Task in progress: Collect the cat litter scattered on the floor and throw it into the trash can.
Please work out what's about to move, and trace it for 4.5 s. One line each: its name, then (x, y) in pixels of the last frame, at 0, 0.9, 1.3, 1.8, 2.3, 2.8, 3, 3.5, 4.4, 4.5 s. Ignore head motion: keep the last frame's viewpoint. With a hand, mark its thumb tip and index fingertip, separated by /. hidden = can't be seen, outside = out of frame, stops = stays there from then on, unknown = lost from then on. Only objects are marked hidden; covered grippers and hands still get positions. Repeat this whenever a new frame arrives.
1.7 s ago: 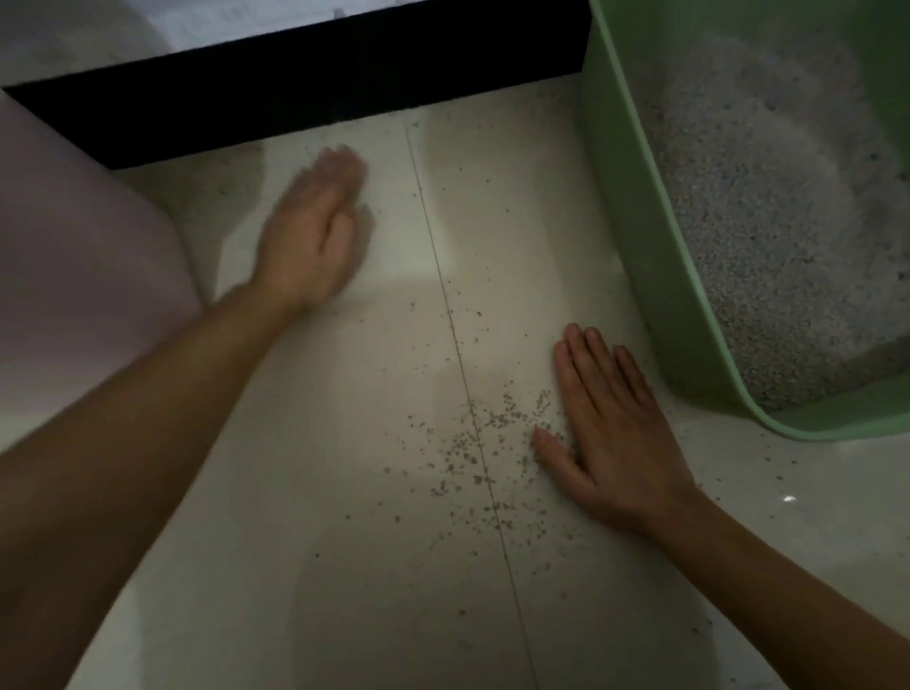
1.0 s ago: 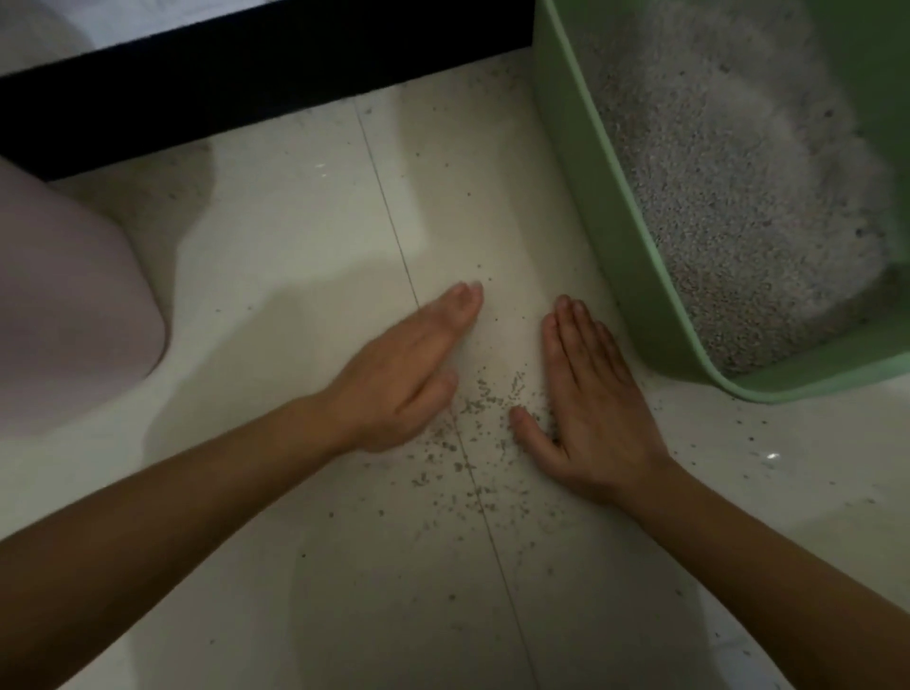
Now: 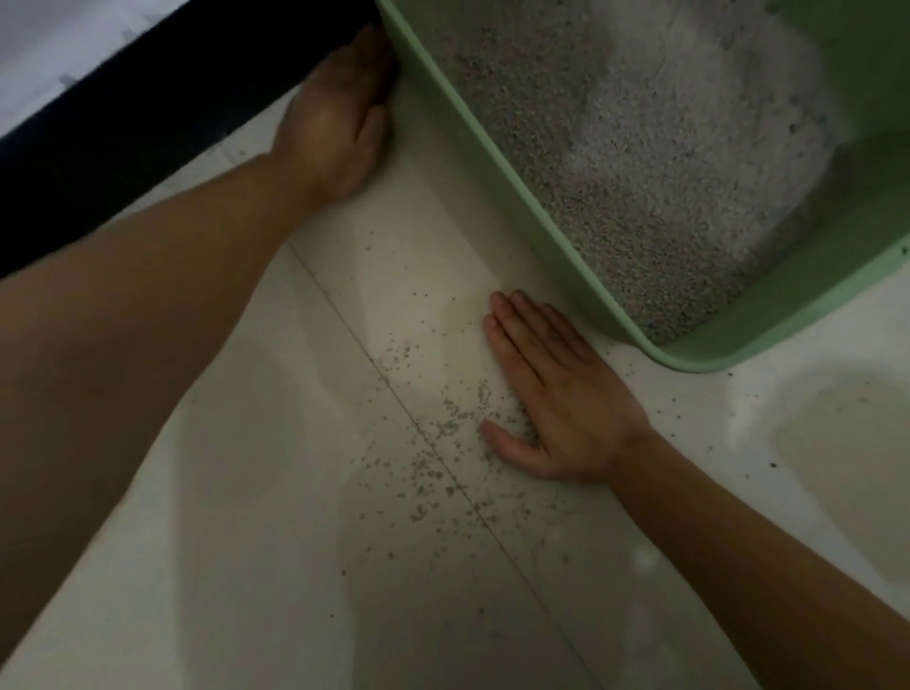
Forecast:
loose grey cat litter granules: (438, 455) (473, 444) (451, 440) (451, 440) (501, 475) (563, 616) (563, 616) (553, 539) (545, 471) (539, 465)
left hand: (378, 119)/(392, 72) (423, 424)/(400, 340) (289, 208)/(244, 162) (383, 96)/(371, 41) (486, 394)/(483, 326) (504, 277)/(473, 212) (560, 326)/(535, 251) (451, 452)/(425, 376) (481, 507)/(444, 435) (395, 548)/(357, 482)
right hand: (485, 418)/(498, 311) (548, 411)/(542, 334) (544, 407)/(550, 329) (543, 404)/(549, 328) (547, 403)/(553, 325) (674, 447)/(669, 383) (769, 363)/(834, 301) (636, 471)/(626, 391) (591, 486)/(578, 407) (630, 469)/(626, 392)

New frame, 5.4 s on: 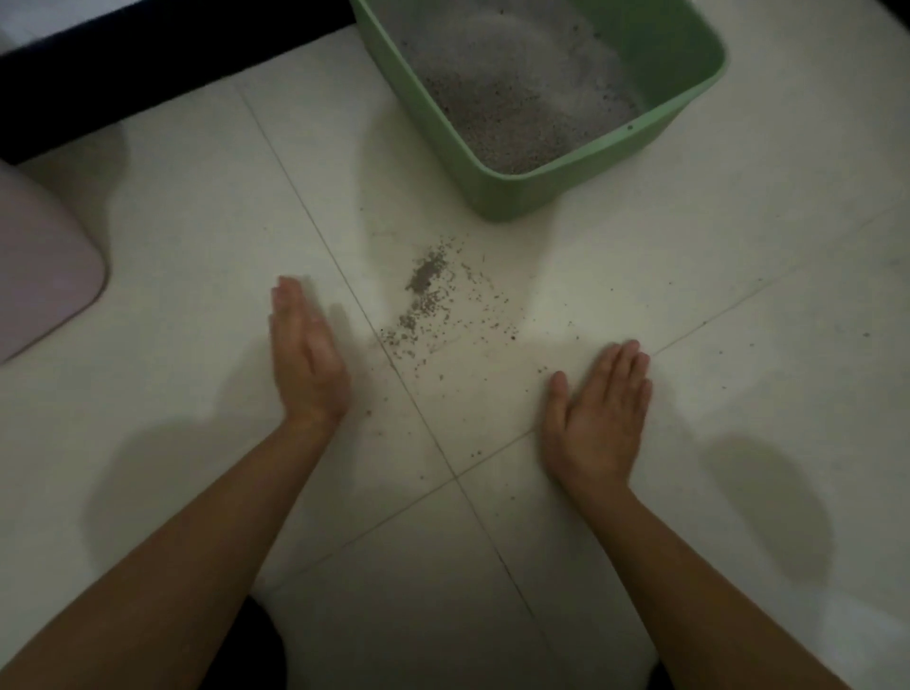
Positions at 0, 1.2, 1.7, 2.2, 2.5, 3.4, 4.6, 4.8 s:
loose grey cat litter granules: (424, 287) (422, 290) (423, 291) (418, 294) (418, 294) (413, 312) (403, 347) (403, 347)
left hand: (308, 318)/(287, 284) (240, 331)/(222, 298) (369, 326)/(355, 289) (111, 374)/(134, 365) (113, 391)/(133, 379) (263, 319)/(262, 286) (382, 208)/(370, 177) (406, 279)/(414, 252)
right hand: (564, 376)/(621, 348) (385, 411)/(417, 341) (444, 533)/(405, 474) (282, 509)/(257, 454) (287, 503)/(258, 451) (353, 388)/(341, 330) (580, 282)/(602, 246) (637, 280)/(678, 263)

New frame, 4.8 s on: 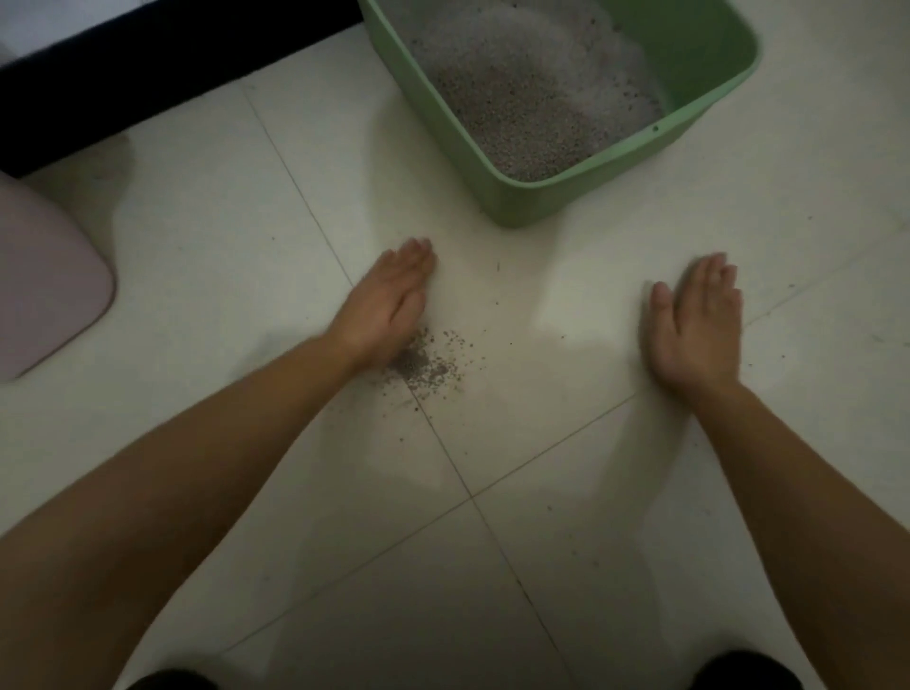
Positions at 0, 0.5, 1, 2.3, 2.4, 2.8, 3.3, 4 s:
loose grey cat litter granules: (419, 364) (429, 365) (438, 367) (404, 382) (406, 375) (410, 375) (402, 366) (424, 374)
left hand: (419, 290)/(426, 260) (248, 382)/(235, 351) (430, 360)/(432, 318) (357, 401)/(335, 349) (371, 397)/(348, 344) (392, 389)/(377, 335) (283, 370)/(290, 337) (439, 393)/(417, 364)
right hand: (662, 287)/(704, 267) (355, 394)/(355, 338) (530, 348)/(563, 299) (392, 402)/(410, 328) (402, 400)/(418, 322) (429, 408)/(447, 317) (394, 384)/(397, 376) (473, 315)/(476, 315)

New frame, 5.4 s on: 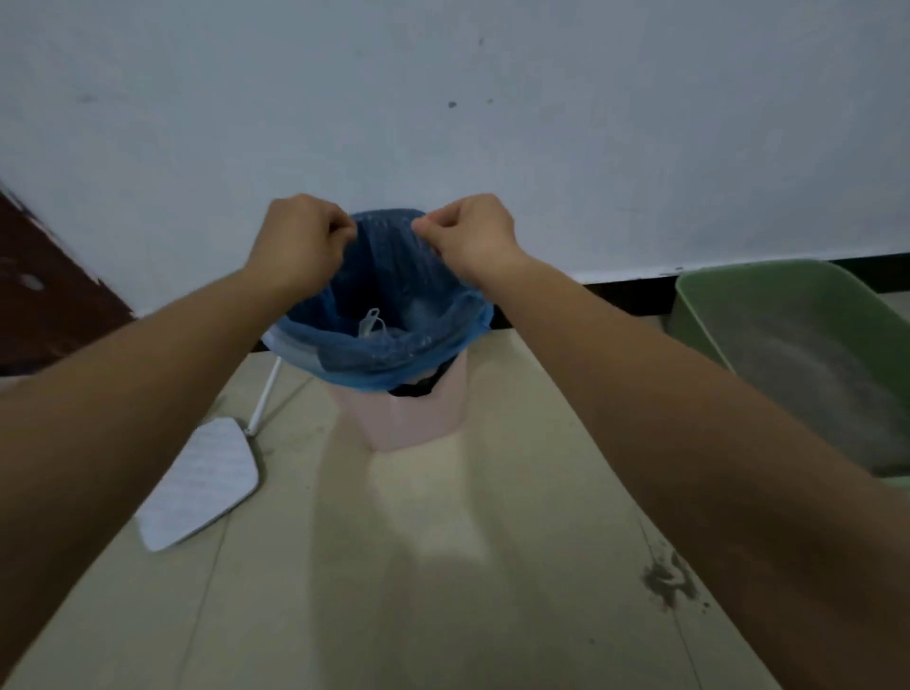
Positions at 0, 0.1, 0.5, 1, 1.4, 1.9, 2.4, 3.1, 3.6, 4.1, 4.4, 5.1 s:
loose grey cat litter granules: (668, 580) (668, 580) (668, 580) (668, 580) (668, 580) (668, 580) (683, 574) (655, 564) (672, 579) (673, 576) (657, 576) (657, 576)
left hand: (345, 224)/(349, 229) (324, 251)/(331, 257) (342, 278)/(336, 258) (325, 272)/(331, 254) (413, 246)/(418, 217) (644, 508)/(640, 476) (670, 590)/(667, 582) (600, 532)/(602, 526) (667, 591)/(653, 560) (631, 578)/(644, 575) (563, 375)/(565, 380) (363, 275)/(347, 279)
right hand: (414, 221)/(419, 232) (388, 247)/(392, 260) (392, 279)/(410, 294) (421, 289)/(404, 282) (547, 303)/(546, 277) (744, 562)/(730, 550) (724, 576)/(708, 558) (651, 571)/(648, 573) (757, 569)/(746, 569) (753, 557)/(743, 558) (687, 422)/(678, 427) (432, 283)/(428, 285)

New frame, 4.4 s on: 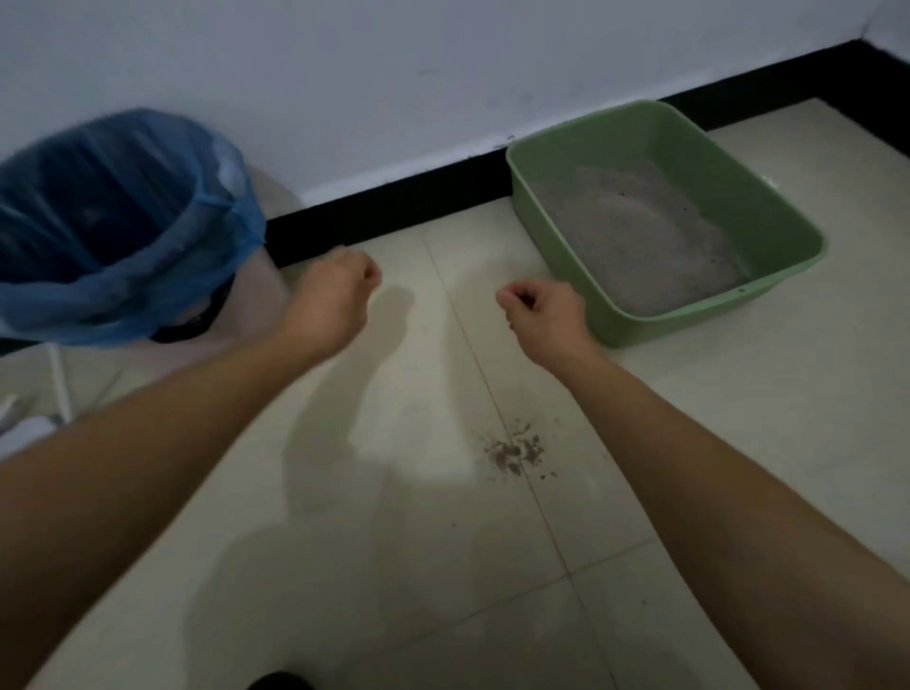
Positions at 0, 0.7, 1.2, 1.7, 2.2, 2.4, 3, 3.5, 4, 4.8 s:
loose grey cat litter granules: (516, 454) (516, 454) (516, 454) (516, 454) (478, 467) (509, 459) (492, 469) (499, 472) (479, 469) (520, 463)
left hand: (362, 276)/(369, 282) (67, 205)/(56, 215) (40, 204)/(58, 190) (391, 285)/(407, 260) (439, 436)/(423, 402) (495, 465)/(470, 416) (441, 453)/(411, 406) (451, 433)/(428, 401) (424, 433)/(415, 414) (498, 472)/(497, 469)
right hand: (502, 295)/(497, 304) (151, 196)/(160, 201) (172, 165)/(159, 134) (528, 361)/(520, 338) (473, 513)/(479, 438) (527, 484)/(557, 407) (485, 522)/(501, 440) (496, 486)/(502, 439) (503, 479)/(495, 471) (577, 434)/(575, 436)

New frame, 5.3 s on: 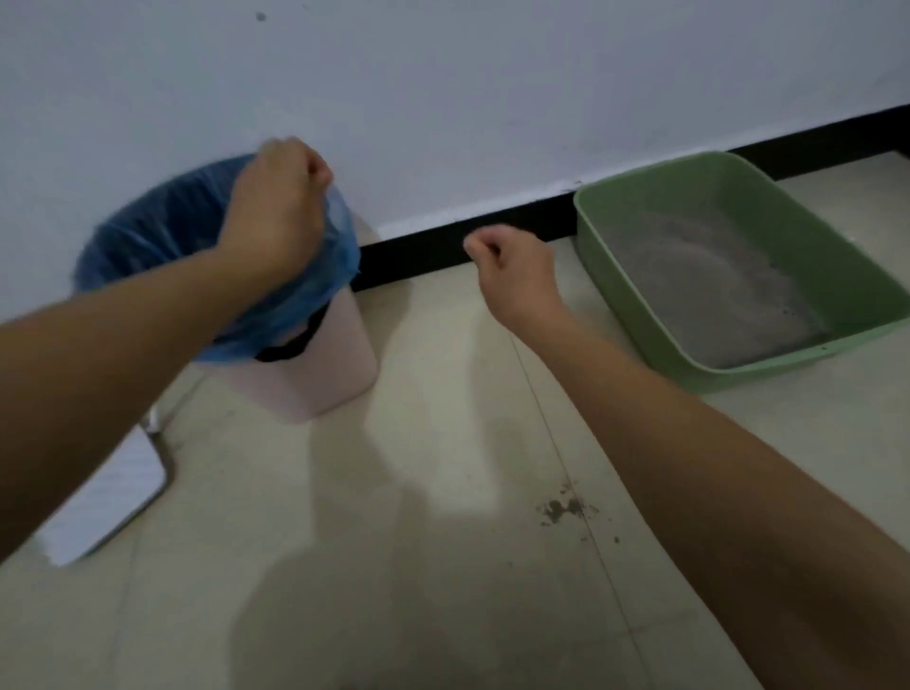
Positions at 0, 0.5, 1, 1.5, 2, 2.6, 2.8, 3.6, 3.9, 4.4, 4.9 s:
loose grey cat litter granules: (563, 508) (563, 508) (563, 508) (563, 508) (563, 508) (542, 507) (532, 510) (557, 507) (560, 506) (543, 501) (543, 501)
left hand: (310, 175)/(314, 187) (179, 260)/(188, 256) (386, 208)/(377, 180) (532, 504)/(500, 454) (545, 517)/(524, 465) (470, 496)/(457, 458) (469, 498)/(459, 459) (560, 514)/(544, 497) (553, 500)/(549, 501) (470, 382)/(471, 383) (168, 176)/(179, 188)
right hand: (474, 243)/(467, 253) (259, 216)/(269, 237) (510, 304)/(509, 289) (622, 514)/(663, 466) (578, 534)/(601, 481) (543, 524)/(557, 482) (534, 516)/(535, 494) (644, 491)/(643, 491) (641, 490)/(640, 492) (579, 394)/(580, 397) (271, 173)/(276, 190)

